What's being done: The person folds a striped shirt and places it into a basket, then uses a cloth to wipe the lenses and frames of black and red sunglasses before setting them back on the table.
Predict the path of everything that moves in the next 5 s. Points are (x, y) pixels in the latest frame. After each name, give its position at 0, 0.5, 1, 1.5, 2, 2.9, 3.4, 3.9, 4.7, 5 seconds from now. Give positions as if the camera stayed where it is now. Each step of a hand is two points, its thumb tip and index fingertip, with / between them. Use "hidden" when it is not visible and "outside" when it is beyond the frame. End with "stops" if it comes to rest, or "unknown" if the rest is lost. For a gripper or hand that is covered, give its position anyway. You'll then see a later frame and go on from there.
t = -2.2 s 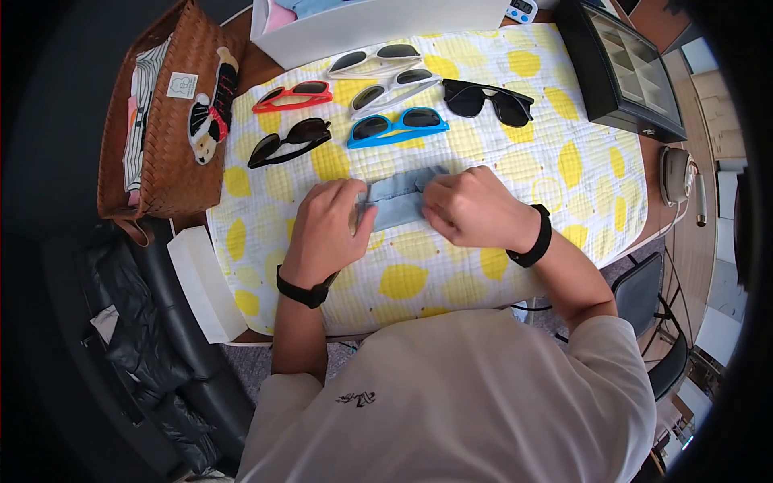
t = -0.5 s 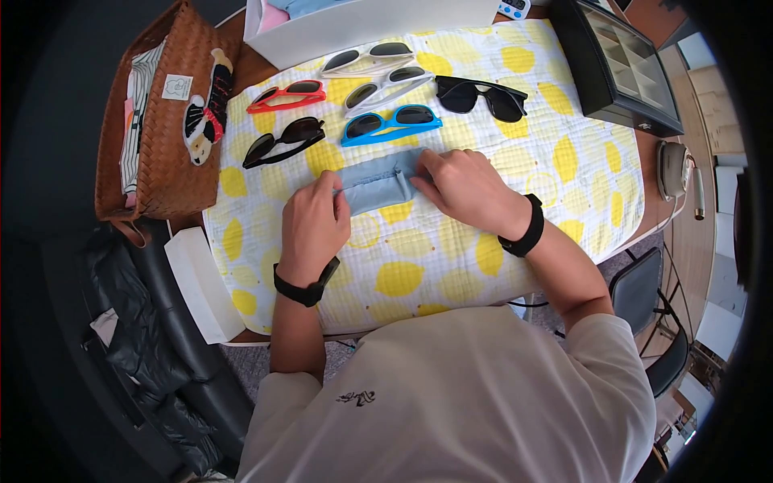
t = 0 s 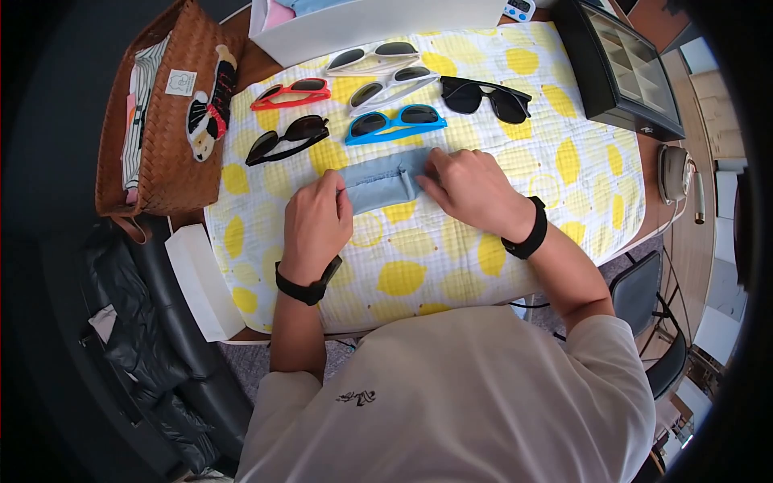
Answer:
light blue cleaning cloth: (386, 181) (388, 179) (386, 179) (386, 178) (385, 178) (387, 173) (388, 172) (385, 170) (417, 161) (471, 137)
left hand: (342, 192)/(338, 189) (341, 192)/(337, 189) (344, 190)/(337, 189) (340, 186)/(335, 186) (338, 182)/(331, 183) (366, 199)/(355, 183) (353, 202)/(353, 186) (351, 187)/(348, 181) (363, 156)/(360, 148) (417, 124)/(413, 119)
right hand: (426, 178)/(442, 172) (440, 187)/(455, 184) (430, 178)/(445, 167) (432, 175)/(443, 163) (434, 170)/(442, 162) (423, 181)/(429, 167) (428, 185)/(429, 174) (429, 182)/(428, 176) (478, 151)/(475, 143) (529, 131)/(523, 124)

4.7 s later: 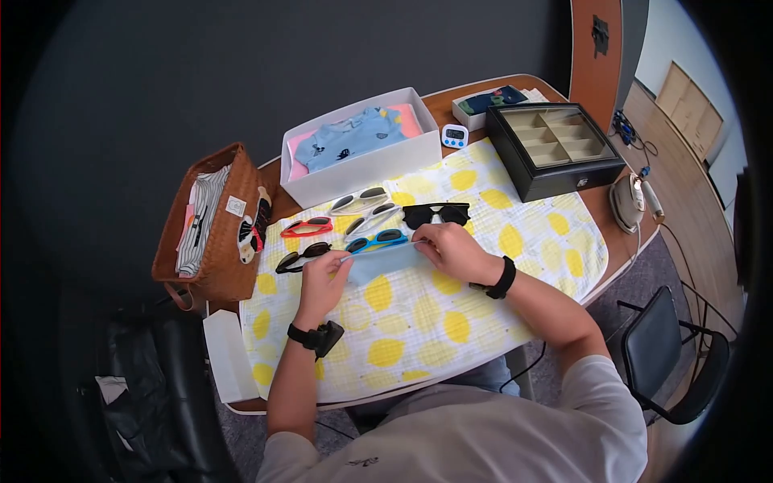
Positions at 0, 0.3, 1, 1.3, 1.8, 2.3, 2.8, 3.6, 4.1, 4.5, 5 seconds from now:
light blue cleaning cloth: (383, 261) (417, 239) (447, 213) (451, 225) (448, 228) (400, 243) (376, 243) (386, 225) (378, 243) (373, 254) (373, 253)
large black square sunglasses: (436, 215) (436, 215) (445, 211) (446, 222) (445, 229) (390, 259) (359, 264) (368, 260) (376, 272) (381, 275) (386, 278)
left hand: (349, 261)/(348, 257) (381, 238)/(381, 236) (431, 217)/(432, 203) (440, 225)/(442, 213) (430, 224)/(432, 212) (360, 264)/(360, 254) (335, 272)/(329, 261) (337, 276)/(330, 271) (352, 288)/(346, 283) (354, 293)/(352, 285) (359, 296)/(354, 291)
right hand: (420, 246)/(417, 242) (454, 224)/(450, 221) (464, 219)/(461, 204) (462, 225)/(462, 218) (464, 224)/(459, 211) (406, 244)/(405, 231) (384, 227)/(372, 224) (383, 216)/(393, 212) (378, 245)/(376, 235) (372, 253)/(374, 245) (374, 253)/(382, 247)

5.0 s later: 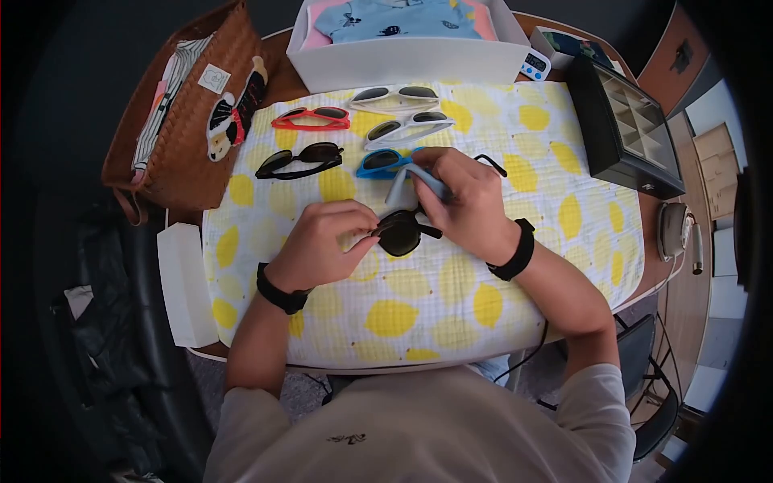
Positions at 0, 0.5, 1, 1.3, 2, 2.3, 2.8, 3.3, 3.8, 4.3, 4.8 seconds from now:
light blue cleaning cloth: (415, 184) (389, 213) (416, 185) (418, 180) (396, 212) (397, 226) (389, 233) (373, 204) (372, 197) (377, 209) (391, 196)
large black square sunglasses: (419, 221) (412, 212) (410, 210) (416, 213) (416, 216) (414, 206) (414, 201) (404, 177) (399, 177) (398, 186) (400, 180)
left hand: (374, 239)/(370, 230) (365, 227)/(362, 219) (364, 221)/(358, 218) (368, 227)/(366, 218) (369, 230)/(370, 219) (365, 219)/(363, 209) (363, 218)/(360, 210) (359, 219)/(357, 211) (354, 225)/(349, 195) (355, 225)/(350, 191) (351, 217)/(347, 192)
right hand: (417, 182)/(432, 178) (401, 248)/(407, 224) (412, 193)/(417, 180) (419, 178)/(420, 164) (406, 224)/(404, 208) (396, 243)/(398, 222) (386, 243)/(399, 213) (396, 230)/(375, 201) (402, 235)/(383, 216) (408, 238)/(400, 221) (410, 237)/(402, 222)

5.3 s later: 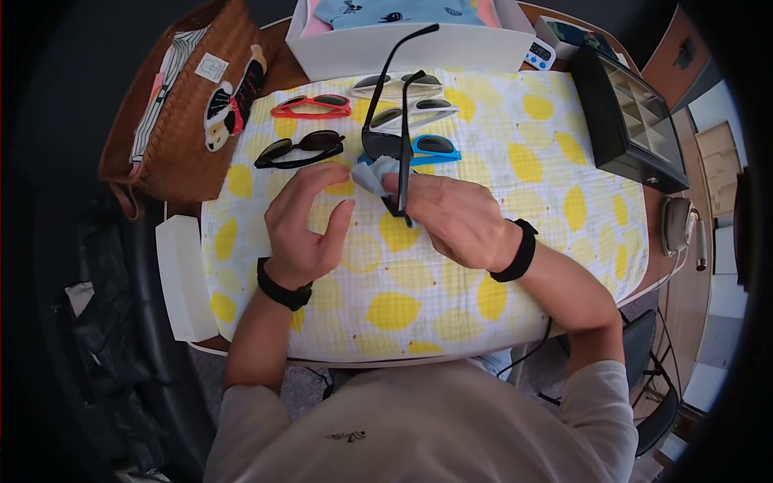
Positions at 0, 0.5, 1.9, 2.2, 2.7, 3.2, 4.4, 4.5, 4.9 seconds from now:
light blue cleaning cloth: (380, 181) (397, 190) (418, 189) (441, 179) (448, 187) (473, 194) (527, 160) (527, 158) (505, 175)
large black square sunglasses: (390, 167) (386, 170) (382, 174) (383, 175) (398, 188) (407, 193) (408, 189) stops
left hand: (348, 202)/(343, 176) (347, 196)/(339, 169) (365, 201)/(340, 149) (358, 198)/(343, 159) (364, 204)/(357, 174) (371, 211)/(356, 174) (380, 225)/(356, 191) stops
right hand: (415, 215)/(403, 195) (427, 208)/(419, 197) (428, 195)/(428, 192) (432, 177)/(433, 158) (422, 196)/(440, 160) (453, 189)/(465, 200) (501, 151)/(517, 146) (493, 154)/(513, 147) (486, 163)/(491, 151)

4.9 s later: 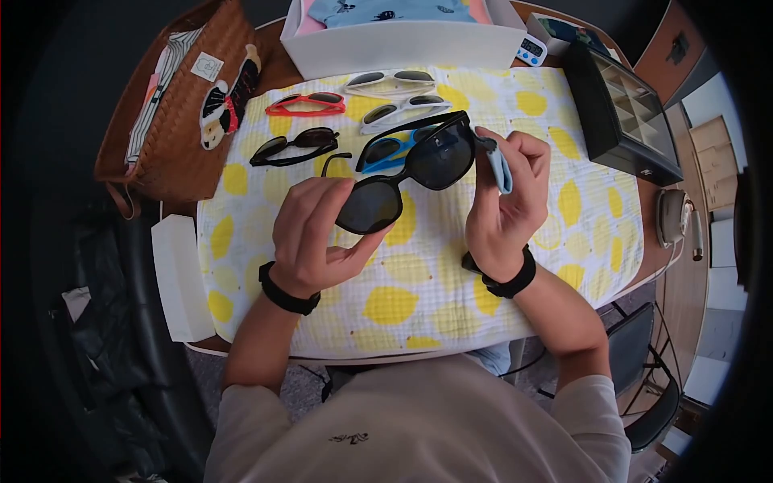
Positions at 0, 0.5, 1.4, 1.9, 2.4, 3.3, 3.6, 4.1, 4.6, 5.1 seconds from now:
light blue cleaning cloth: (499, 165) (410, 172) (391, 190) (378, 206) (383, 198) (367, 178) (359, 191) (356, 196) (366, 178) (355, 195)
large black square sunglasses: (403, 178) (401, 173) (403, 167) (407, 177) (399, 166) (373, 149) (368, 145) (384, 151) (380, 148) (368, 144)
left hand: (377, 217)/(351, 178) (378, 216)/(357, 174) (373, 215)/(360, 173) (369, 216)/(365, 176) (371, 215)/(356, 173) (355, 205)/(332, 164) (350, 203)/(325, 166) (346, 200)/(334, 168) (358, 204)/(337, 166) (346, 200)/(326, 166)
right hand: (480, 154)/(484, 142) (417, 204)/(414, 183) (407, 228)/(394, 200) (394, 251)/(369, 223) (401, 236)/(387, 210) (397, 234)/(381, 203) (390, 239)/(377, 214) (379, 256)/(356, 230) (395, 236)/(378, 200) (386, 243)/(373, 216)

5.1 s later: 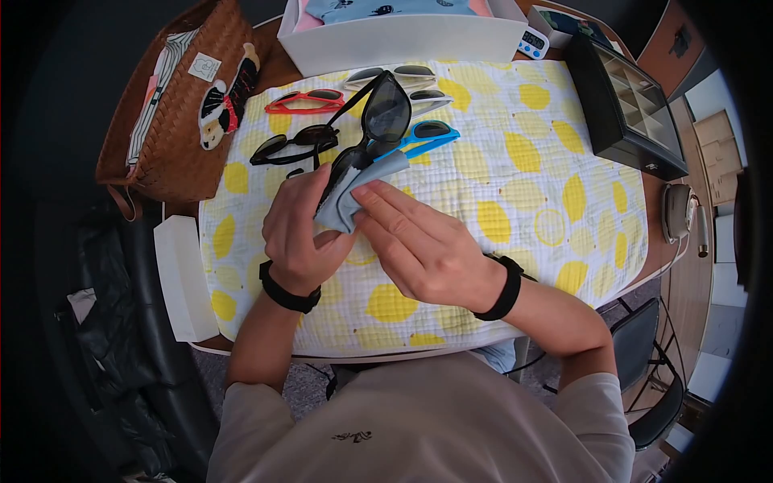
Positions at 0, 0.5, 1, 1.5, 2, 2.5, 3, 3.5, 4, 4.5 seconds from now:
light blue cleaning cloth: (355, 193) (357, 189) (370, 173) (369, 201) (361, 220) (369, 194) (368, 181) (360, 214) (362, 197) (369, 198)
large black square sunglasses: (367, 141) (380, 148) (379, 148) (374, 154) (380, 155) (385, 156) (363, 154) (366, 154) (384, 155) (366, 154)
left hand: (347, 198)/(324, 164) (347, 199)/(337, 164) (359, 202)/(342, 166) (344, 208)/(332, 169) (349, 207)/(337, 175) (345, 207)/(338, 175) (357, 203)/(335, 173) (350, 208)/(332, 173) (355, 217)/(346, 177) (355, 217)/(335, 174)
right hand: (387, 241)/(373, 214) (383, 247)/(361, 216) (395, 233)/(381, 195) (397, 241)/(380, 206) (389, 254)/(367, 230) (384, 256)/(367, 222) (394, 238)/(381, 186) (397, 248)/(376, 216) (389, 246)/(368, 208) (392, 234)/(379, 201)

